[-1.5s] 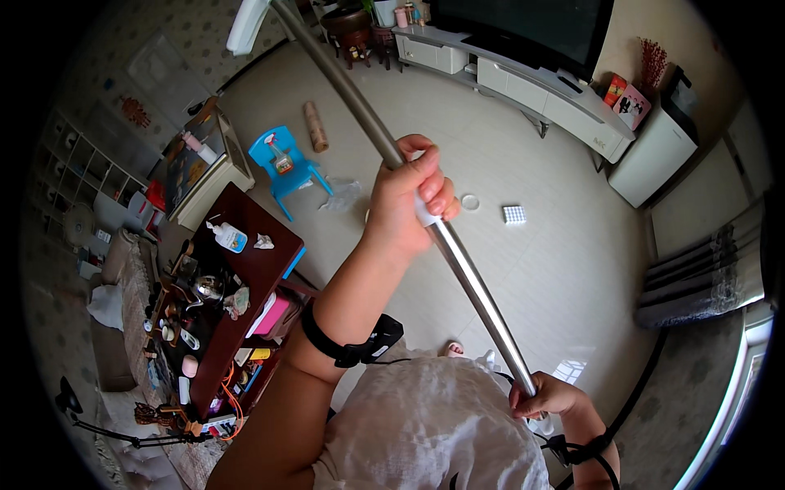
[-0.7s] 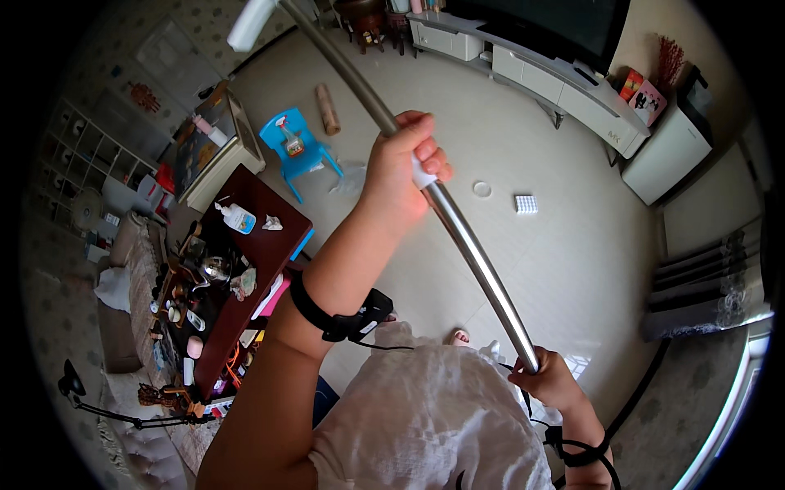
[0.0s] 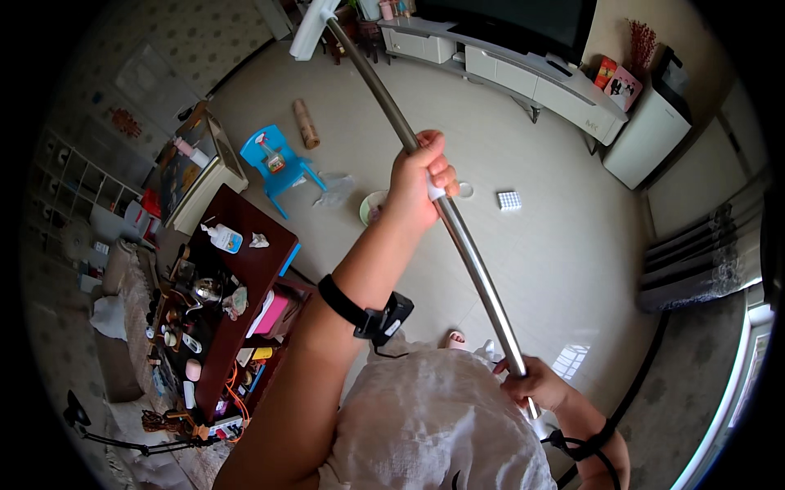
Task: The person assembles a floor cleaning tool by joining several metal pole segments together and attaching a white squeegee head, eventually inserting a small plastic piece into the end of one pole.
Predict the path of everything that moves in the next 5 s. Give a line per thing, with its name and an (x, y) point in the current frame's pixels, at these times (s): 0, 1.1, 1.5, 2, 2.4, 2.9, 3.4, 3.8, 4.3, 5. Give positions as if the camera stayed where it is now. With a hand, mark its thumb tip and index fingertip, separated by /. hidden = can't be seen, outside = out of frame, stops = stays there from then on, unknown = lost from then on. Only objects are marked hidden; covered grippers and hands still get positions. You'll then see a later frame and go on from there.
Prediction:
white squeegee head with metal pole: (378, 92) (372, 89) (384, 95) (390, 90) (387, 107) (336, 119) (356, 127) (353, 116) (379, 109) (436, 111)
metal pole segment: (488, 296) (488, 287) (499, 306) (500, 311) (511, 315) (543, 316) (518, 314) (541, 330) (520, 309) (510, 295)
white plastic end cap: (537, 424) (538, 410) (544, 422) (543, 426) (559, 422) hidden hidden hidden hidden hidden
left hand: (440, 134)/(435, 140) (439, 134)/(435, 142) (450, 147)/(445, 154) (459, 150)/(454, 159) (462, 158)/(456, 170) (404, 124)/(402, 135) (416, 145)/(416, 161) (419, 142)/(422, 156) (456, 185)/(454, 173) (502, 281)/(505, 214)
right hand: (505, 388)/(498, 376) (505, 365)/(501, 354) (514, 370)/(507, 368) (528, 371)/(507, 380) (537, 372)/(528, 366) (557, 387)/(569, 376) (548, 373)/(559, 366) (548, 366)/(562, 364) (537, 361)/(549, 359) (507, 323)/(513, 305)

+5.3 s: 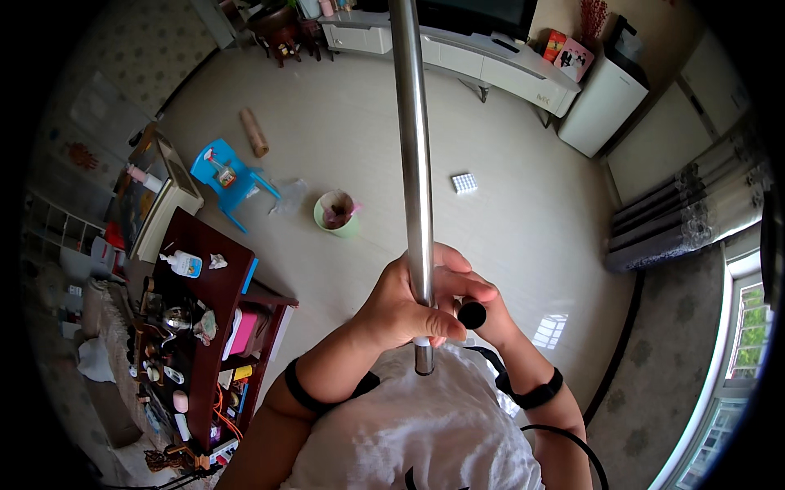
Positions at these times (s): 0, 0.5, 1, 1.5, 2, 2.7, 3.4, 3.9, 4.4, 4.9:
white squeegee head with metal pole: (413, 135) (360, 142) (384, 152) (326, 137) (310, 137) (344, 124) (207, 102) (322, 134) (357, 204) (389, 228)
metal pole segment: (469, 311) (450, 318) (457, 322) (437, 305) (434, 305) (495, 265) (440, 263) (458, 234) (437, 233) (437, 246)
white plastic end cap: hidden (433, 240) (423, 235) (443, 247) (438, 244) (425, 241) (352, 180) (493, 207) (462, 232) (455, 237)
left hand: (454, 334)/(462, 264) (436, 354)/(442, 278) (449, 350)/(454, 281) (422, 341)/(423, 269) (414, 343)/(415, 273) (416, 255)/(412, 214) (331, 174)/(330, 130) (380, 195)/(370, 179) (372, 238)/(369, 237) (400, 250)/(397, 252)
right hand: (446, 305)/(440, 279) (430, 288)/(420, 258) (427, 286)/(417, 256) (429, 289)/(417, 255) (425, 286)/(414, 254) (547, 274)/(534, 270) (458, 288)/(463, 268) (467, 223)/(474, 211) (442, 233)/(449, 228) (446, 244)/(450, 238)

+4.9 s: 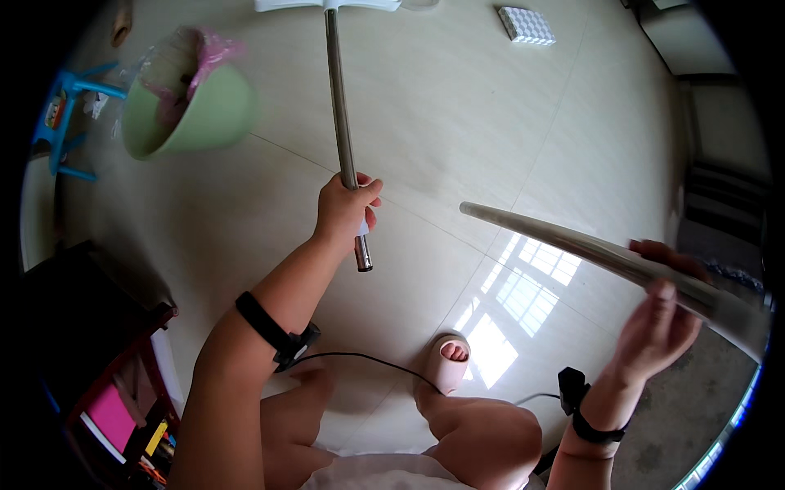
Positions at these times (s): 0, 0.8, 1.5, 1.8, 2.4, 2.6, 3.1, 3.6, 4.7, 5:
white squeegee head with metal pole: (340, 110) (352, 139) stops
metal pole segment: (589, 247) (607, 267) (563, 250) (527, 229) (494, 359) (516, 429) (522, 446) (465, 242) (366, 256) (342, 237)
white plastic end cap: (740, 323) (727, 344) (698, 335) (654, 309) (558, 312) (538, 312) (534, 308) hidden (491, 297) (489, 297)
left hand: (379, 184)/(367, 187) (367, 210)/(351, 197) (450, 223)/(433, 190) (353, 150)/(357, 152) (495, 458)/(494, 452) (498, 467)/(488, 464) (486, 469)/(487, 472) (473, 289)/(496, 298) (357, 131)/(374, 162) (356, 130)/(385, 151)
right hand: (660, 283)/(670, 252) (645, 287)/(654, 272) (656, 290)/(645, 286) (672, 321)/(664, 300) (520, 307)/(528, 298) (526, 305)/(535, 297) (527, 301)/(528, 294) (479, 353)/(479, 343) (483, 306)/(493, 286) (487, 304)/(495, 285)

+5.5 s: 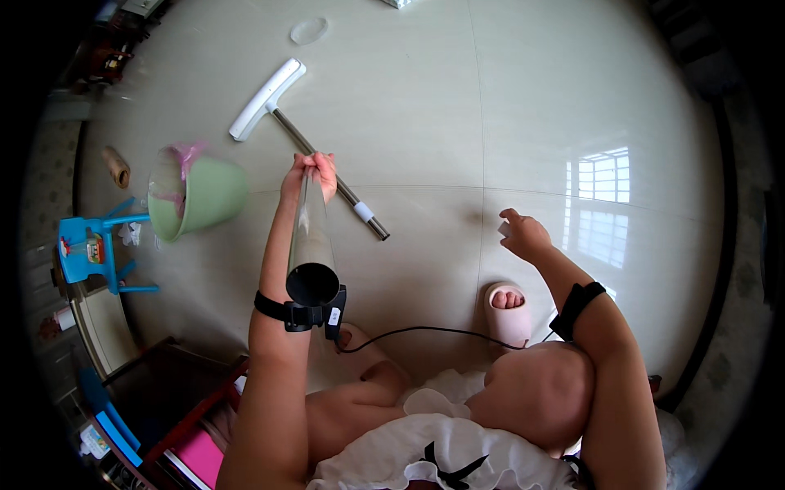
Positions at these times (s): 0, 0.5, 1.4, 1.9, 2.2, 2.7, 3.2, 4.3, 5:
metal pole segment: (312, 227) (336, 247) (407, 192) stops
white plastic end cap: (504, 228) (483, 218) (475, 222) (463, 212) (460, 227) (466, 209) (469, 214) (471, 210) (465, 212)
left hand: (308, 155)/(335, 147) (297, 150)/(324, 152) (393, 206)/(386, 202) (450, 227)/(443, 215) (447, 225)/(451, 224) (436, 200)/(449, 208) (448, 221)/(446, 206) (436, 207)/(439, 207) (432, 220)/(441, 213)
right hand: (508, 240)/(505, 217) (479, 235)/(469, 210) (469, 235)/(459, 209) (467, 226)/(469, 204) (457, 235)/(455, 221) (466, 218)/(471, 203) (462, 221)/(474, 206) (465, 219)/(476, 204) (460, 225)/(472, 204)

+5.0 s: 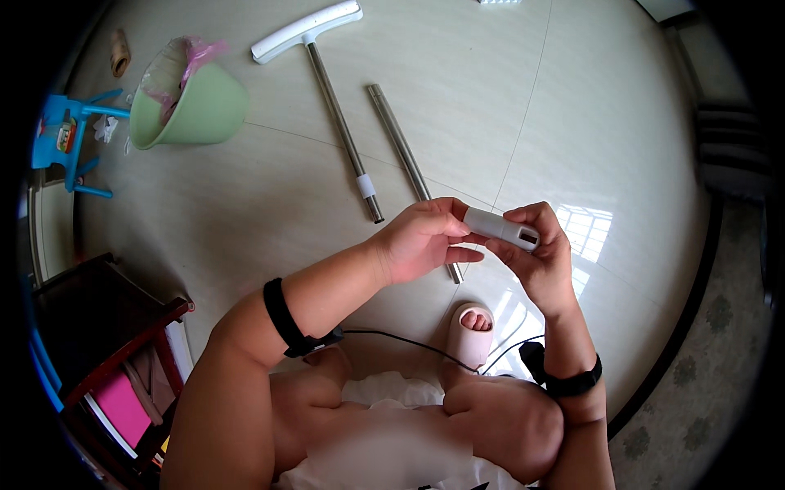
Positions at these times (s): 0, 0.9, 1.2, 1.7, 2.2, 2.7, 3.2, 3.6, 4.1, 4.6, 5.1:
white plastic end cap: (500, 229) (495, 184) (497, 209) (539, 470) hidden hidden hidden hidden hidden hidden hidden
left hand: (464, 225)/(474, 221) (465, 181)/(466, 180) (459, 211)/(464, 211) outside/(493, 335) unknown
right hand: (491, 240)/(510, 224) (488, 188)/(498, 175) (490, 217)/(503, 198) outside/(607, 478) unknown

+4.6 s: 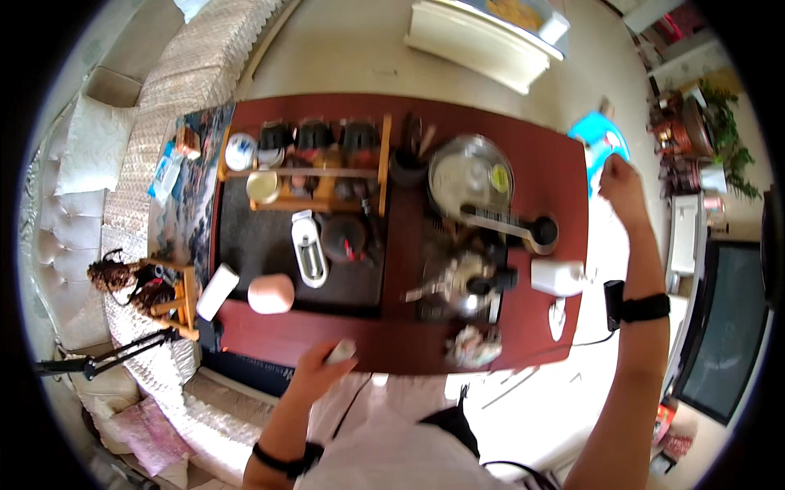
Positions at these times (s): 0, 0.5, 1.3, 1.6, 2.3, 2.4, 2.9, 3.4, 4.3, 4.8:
white plastic end cap: (341, 353) (429, 478) outside outside outside outside outside outside outside outside
thin metal pick tool: (546, 251) outside outside outside outside outside outside outside outside outside
left hand: (351, 362)/(346, 344) (425, 489)/(451, 479) outside outside outside outside outside outside outside outside
right hand: (606, 179)/(604, 178) outside outside outside outside outside outside outside outside outside

